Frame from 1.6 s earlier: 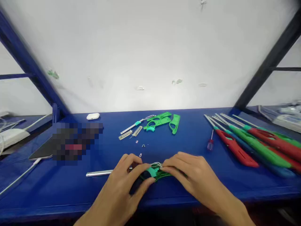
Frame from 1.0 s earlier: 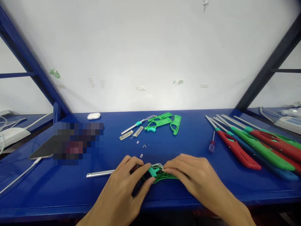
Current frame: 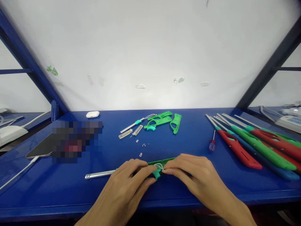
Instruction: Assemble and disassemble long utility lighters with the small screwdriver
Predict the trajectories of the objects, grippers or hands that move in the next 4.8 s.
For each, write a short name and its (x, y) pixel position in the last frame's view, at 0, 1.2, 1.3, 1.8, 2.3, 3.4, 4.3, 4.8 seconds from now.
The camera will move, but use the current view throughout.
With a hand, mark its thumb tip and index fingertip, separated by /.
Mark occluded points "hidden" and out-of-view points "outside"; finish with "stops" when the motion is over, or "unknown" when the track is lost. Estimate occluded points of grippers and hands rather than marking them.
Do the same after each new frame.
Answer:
left hand: (151, 176)/(160, 167) (135, 180)/(156, 177) (134, 181)/(156, 178) (133, 180)/(154, 178) (134, 172)/(154, 165) (138, 168)/(157, 167) (141, 171)/(158, 169) (137, 172)/(155, 173)
right hand: (167, 169)/(163, 172) (164, 174)/(165, 183) (164, 173)/(165, 182) (164, 174)/(162, 183) (162, 173)/(155, 167) (163, 173)/(159, 172) (163, 175)/(160, 176) (165, 174)/(163, 177)

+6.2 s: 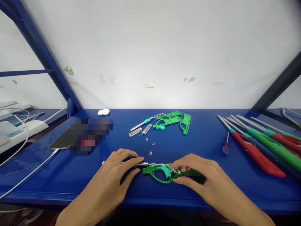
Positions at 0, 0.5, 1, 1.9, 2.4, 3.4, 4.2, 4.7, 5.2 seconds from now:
left hand: (136, 166)/(145, 158) (137, 170)/(149, 166) (135, 172)/(145, 174) (143, 171)/(152, 168) (144, 169)/(151, 173) (138, 172)/(161, 163) (134, 174)/(162, 163) (132, 174)/(158, 168) (134, 174)/(160, 165)
right hand: (174, 177)/(169, 172) (173, 175)/(168, 172) (174, 175)/(170, 172) (174, 175)/(169, 172) (173, 175)/(169, 172) (166, 175)/(159, 169) (166, 176)/(165, 171) (166, 177)/(165, 173) (174, 166)/(169, 165)

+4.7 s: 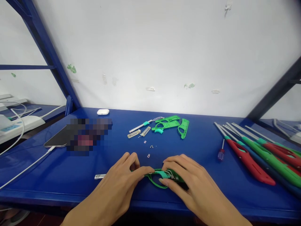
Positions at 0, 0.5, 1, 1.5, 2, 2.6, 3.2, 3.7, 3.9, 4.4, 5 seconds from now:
left hand: (130, 175)/(155, 171) (132, 176)/(158, 168) (133, 176)/(159, 168) (133, 175)/(158, 168) (132, 176)/(156, 171) (131, 176)/(159, 166) (128, 179)/(156, 172) (129, 174)/(156, 172) (128, 175)/(157, 172) (129, 175)/(158, 174) (131, 174)/(157, 174)
right hand: (163, 180)/(162, 176) (172, 169)/(166, 168) (172, 171)/(172, 180) (172, 172)/(172, 176) (175, 166)/(173, 177) (168, 169)/(169, 177) (170, 168)/(170, 177) (171, 169)/(171, 177) (171, 168)/(171, 175) (168, 174)/(171, 179) (171, 176)/(168, 177)

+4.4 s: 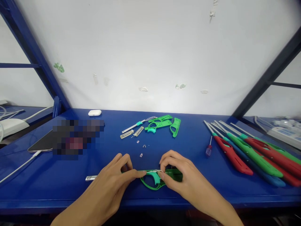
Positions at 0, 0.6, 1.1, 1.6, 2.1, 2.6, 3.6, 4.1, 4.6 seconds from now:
right hand: (160, 173)/(162, 177) (162, 174)/(160, 176) (162, 175)/(160, 176) (158, 174)/(157, 169) (166, 165)/(162, 169) (165, 171)/(165, 179) (163, 168)/(162, 177) (164, 170)/(164, 179) (166, 167)/(167, 175)

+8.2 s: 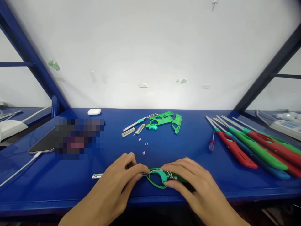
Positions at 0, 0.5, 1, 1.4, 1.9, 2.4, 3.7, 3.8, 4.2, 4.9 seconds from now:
clear lighter fuel tank: (140, 129) (140, 129) (140, 129) (140, 129) (140, 129) (138, 131) (146, 125) (145, 125) (145, 125) (142, 131)
left hand: (139, 171)/(150, 172) (128, 179)/(147, 182) (127, 174)/(150, 170) (137, 175)/(150, 167) (138, 175)/(148, 167) (130, 136)/(136, 137) (137, 137)/(142, 137) (136, 136)/(142, 135) (134, 132)/(139, 133) (135, 128)/(135, 125)
right hand: (167, 182)/(160, 173) (166, 181)/(161, 174) (167, 176)/(161, 166) (173, 169)/(169, 165) (188, 155)/(184, 157) (153, 128)/(140, 126) (149, 129)/(148, 125) (151, 127)/(149, 126) (154, 124)/(149, 127) (147, 131)/(144, 130)

